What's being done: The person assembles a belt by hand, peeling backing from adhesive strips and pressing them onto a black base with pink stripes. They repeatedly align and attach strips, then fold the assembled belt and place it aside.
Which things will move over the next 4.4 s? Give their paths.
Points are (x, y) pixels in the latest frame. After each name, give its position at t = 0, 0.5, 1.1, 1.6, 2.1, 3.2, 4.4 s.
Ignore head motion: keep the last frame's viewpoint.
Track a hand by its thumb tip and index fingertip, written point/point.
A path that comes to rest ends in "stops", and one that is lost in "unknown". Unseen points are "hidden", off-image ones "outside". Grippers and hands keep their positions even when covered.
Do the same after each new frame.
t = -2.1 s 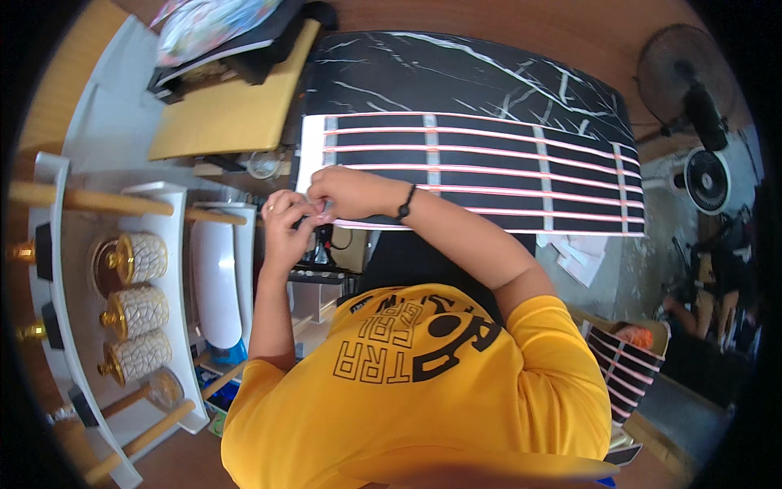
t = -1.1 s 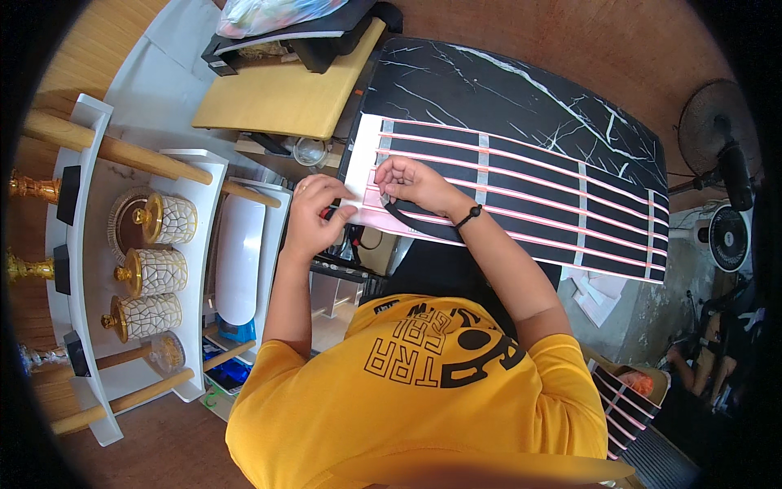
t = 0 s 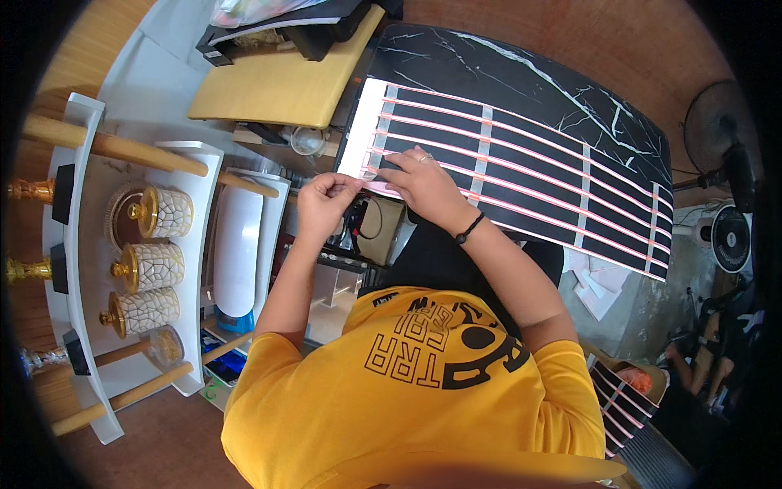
strip of translucent tape: (380, 132) (380, 132) (380, 132) (380, 138) (385, 127) (399, 119) (396, 137)
left hand: (360, 188)/(355, 184) (368, 184)/(367, 174) (395, 101)/(388, 81) (394, 108)/(392, 87) (383, 94)/(384, 79) (401, 118)/(393, 94) (355, 148)/(353, 148)
right hand: (395, 188)/(384, 174) (391, 187)/(380, 170) (396, 172)/(390, 160) (410, 101)/(409, 96) (417, 90)/(419, 88) (423, 88)/(423, 80) (398, 111)/(406, 111)

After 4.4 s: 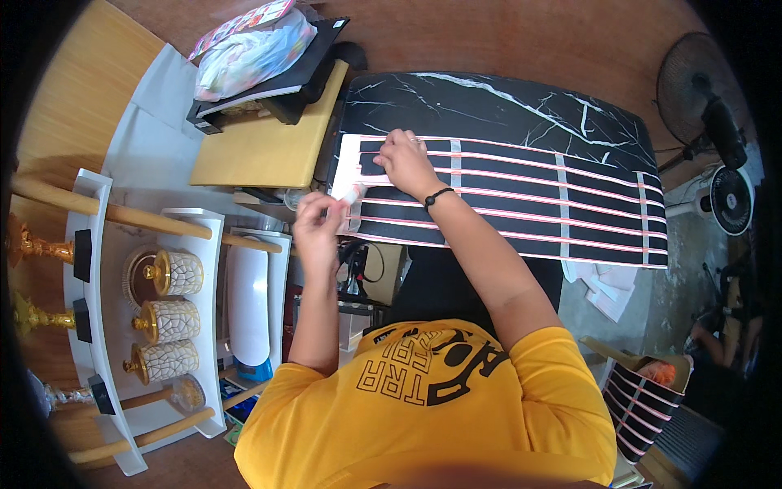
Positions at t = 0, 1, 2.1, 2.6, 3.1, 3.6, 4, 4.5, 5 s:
strip of translucent tape: (352, 196) (324, 225) (313, 234) (263, 272) (307, 389) (345, 420) (358, 415) hidden hidden
left hand: (334, 204)/(333, 204) (295, 232)/(294, 231) (251, 241)/(246, 236) (251, 261)/(249, 259) (300, 391)/(295, 396) (342, 428)/(346, 433) (357, 417)/(366, 411) (370, 416)/(380, 420) (308, 386)/(311, 391)
right hand: (373, 161)/(380, 160) (371, 184)/(370, 183) (369, 215)/(375, 213) (373, 214)/(379, 211) (379, 205)/(386, 199) (384, 199)/(390, 192) (383, 200)/(390, 193) (385, 199)/(391, 192) (387, 190)/(387, 185)

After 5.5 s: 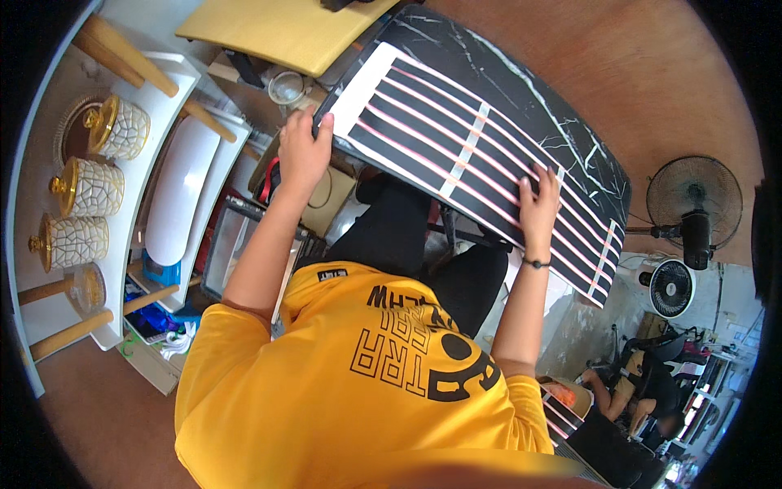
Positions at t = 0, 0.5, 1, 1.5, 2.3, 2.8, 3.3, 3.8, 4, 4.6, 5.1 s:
long sheet of black strips with pink stripes: (501, 172) (492, 182) (466, 166) stops
left hand: (329, 117)/(312, 109) (312, 117)/(308, 110) (363, 97)/(365, 73) (426, 80)/(434, 71) (429, 86)/(442, 69) (428, 87)/(444, 69) (428, 90)/(438, 69) (439, 49)/(448, 41) (425, 73)/(416, 66) (417, 106)/(405, 92) (416, 111)/(406, 93)
right hand: (523, 178)/(535, 165) (507, 190)/(526, 175) (434, 100)/(441, 91) (430, 97)/(441, 92) (425, 93)/(433, 94) (426, 93)/(433, 94) (427, 94)/(431, 95) (432, 95)/(436, 91) (433, 97)/(437, 91) (442, 95)/(438, 93) (445, 92)/(444, 89)

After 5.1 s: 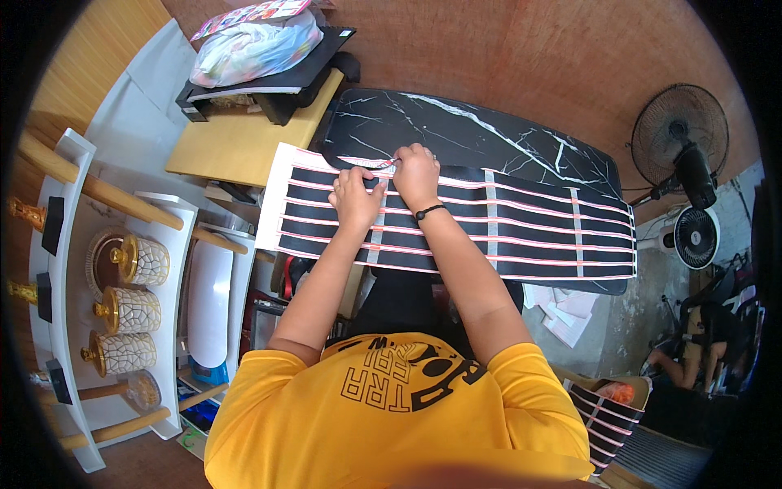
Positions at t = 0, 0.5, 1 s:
left hand: (383, 188)/(368, 176) (385, 180)/(382, 162) (370, 174)/(370, 170)
right hand: (400, 161)/(399, 159) (405, 148)/(406, 140) (392, 183)/(392, 171)

